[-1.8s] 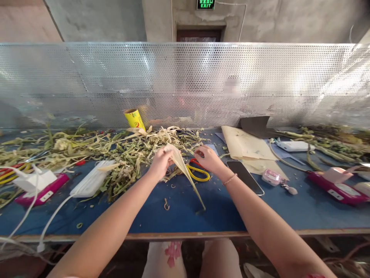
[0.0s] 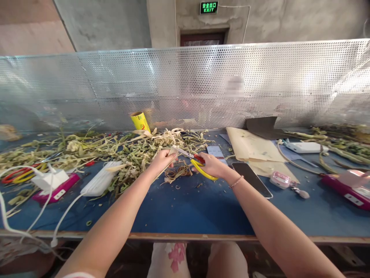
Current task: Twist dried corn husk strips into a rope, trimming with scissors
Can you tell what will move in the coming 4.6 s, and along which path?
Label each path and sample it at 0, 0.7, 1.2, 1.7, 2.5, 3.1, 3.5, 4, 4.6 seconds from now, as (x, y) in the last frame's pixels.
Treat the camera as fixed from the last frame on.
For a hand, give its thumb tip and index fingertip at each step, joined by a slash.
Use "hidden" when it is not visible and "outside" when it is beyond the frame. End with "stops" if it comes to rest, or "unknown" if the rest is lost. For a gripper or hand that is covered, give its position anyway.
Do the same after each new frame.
dried corn husk strip: (171, 154) (170, 156) (185, 173) (190, 180) (189, 180) (188, 180) (188, 181) stops
scissors with yellow and red handles: (195, 159) (200, 158) (202, 172) stops
left hand: (177, 154)/(175, 158) (175, 152)/(175, 153) (189, 157)/(187, 157) (189, 159)/(189, 162) (186, 160)/(185, 158) (186, 161)/(187, 161) (189, 161)/(187, 160) (189, 162)/(187, 162) (189, 162)/(188, 162)
right hand: (193, 168)/(200, 164) (198, 162)/(207, 164) (189, 156)/(188, 155) (187, 159)/(185, 158) (189, 158)/(190, 158) (189, 158)/(191, 161) (188, 161)/(190, 159) stops

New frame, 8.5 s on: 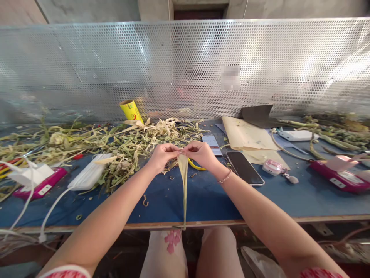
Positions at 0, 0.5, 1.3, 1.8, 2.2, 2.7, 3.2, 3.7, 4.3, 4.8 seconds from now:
dried corn husk strip: (184, 173) (185, 171) (185, 170) (188, 171) (186, 167) (173, 141) (155, 127) (160, 128) (165, 130) (166, 130)
scissors with yellow and red handles: (195, 164) (195, 164) (195, 164) (195, 164) (195, 164) (191, 158) (190, 146) (184, 150) stops
left hand: (182, 153)/(180, 151) (183, 152)/(180, 151) (183, 154)/(178, 154) (185, 157)/(181, 154) (182, 155)/(184, 152) (168, 138)/(166, 141) (152, 135)/(149, 137) (158, 137)/(154, 139) (163, 139)/(159, 140) (163, 138)/(160, 140)
right hand: (182, 152)/(182, 152) (183, 151)/(184, 150) (181, 152)/(181, 152) (182, 157)/(177, 149) (191, 150)/(183, 144) (198, 161)/(197, 157) (188, 155)/(195, 147) (182, 157)/(189, 150) (181, 157)/(188, 154) (183, 157)/(189, 156)

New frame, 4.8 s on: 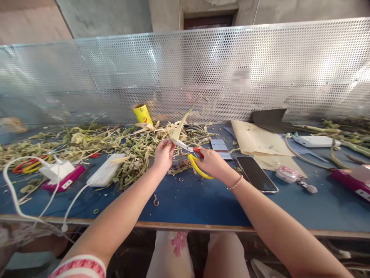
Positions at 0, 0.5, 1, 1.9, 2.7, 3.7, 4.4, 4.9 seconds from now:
dried corn husk strip: (176, 132) (177, 131) (177, 131) (174, 143) (171, 143) (173, 141) (174, 142) (176, 144)
left hand: (173, 140)/(170, 142) (173, 140)/(170, 143) (173, 140)/(171, 141) (174, 140)/(171, 142) (172, 138)/(166, 143) (175, 143)/(174, 141) (176, 144)/(176, 143) (179, 146)/(178, 145)

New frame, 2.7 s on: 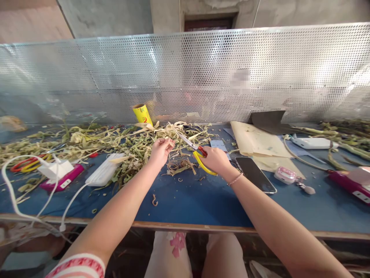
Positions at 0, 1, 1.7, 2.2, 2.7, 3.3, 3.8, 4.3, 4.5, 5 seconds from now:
scissors with yellow and red handles: (198, 151) (195, 156) (195, 156) (194, 157) (195, 157) (201, 148) (199, 148) (197, 151) stops
left hand: (172, 139)/(166, 143) (175, 143)/(174, 141) (176, 144)/(175, 144) (179, 146)/(178, 145) (180, 147)/(178, 144) (176, 141)/(171, 140) (175, 141)/(171, 140) (176, 146)/(177, 143) (176, 148)/(177, 144) (178, 152)/(176, 149)
right hand: (196, 155)/(203, 156) (195, 162)/(201, 155) (195, 162)/(201, 156) (194, 163)/(200, 158) (195, 162)/(202, 161) (201, 152)/(207, 153) (196, 154)/(201, 148) (196, 158)/(200, 151) (196, 157)/(201, 153) (198, 160)/(206, 158)

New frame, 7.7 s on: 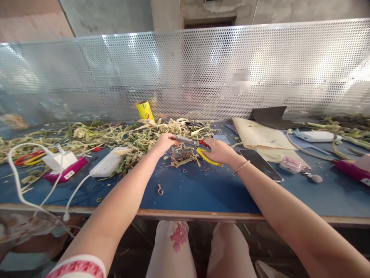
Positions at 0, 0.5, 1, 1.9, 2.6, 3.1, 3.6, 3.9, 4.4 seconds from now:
dried corn husk strip: (176, 138) (177, 138) (179, 136) (196, 142) (197, 146) (199, 147) (201, 148) (201, 149) (201, 152)
scissors with yellow and red handles: (199, 146) (200, 145) (203, 139) (208, 156) stops
left hand: (180, 143)/(180, 141) (182, 141)/(180, 140) (182, 137)/(181, 137) (200, 148)/(201, 142) (204, 153)/(203, 150) (206, 154)/(208, 148) (208, 156)/(211, 145) (208, 157)/(212, 140) (209, 159)/(209, 153)
right hand: (201, 151)/(204, 148) (201, 150)/(206, 149) (202, 145)/(206, 142) (199, 141)/(195, 135) (197, 141)/(193, 139) (198, 141)/(194, 139) (199, 141)/(195, 138) (199, 142)/(194, 138) (196, 145)/(192, 141)

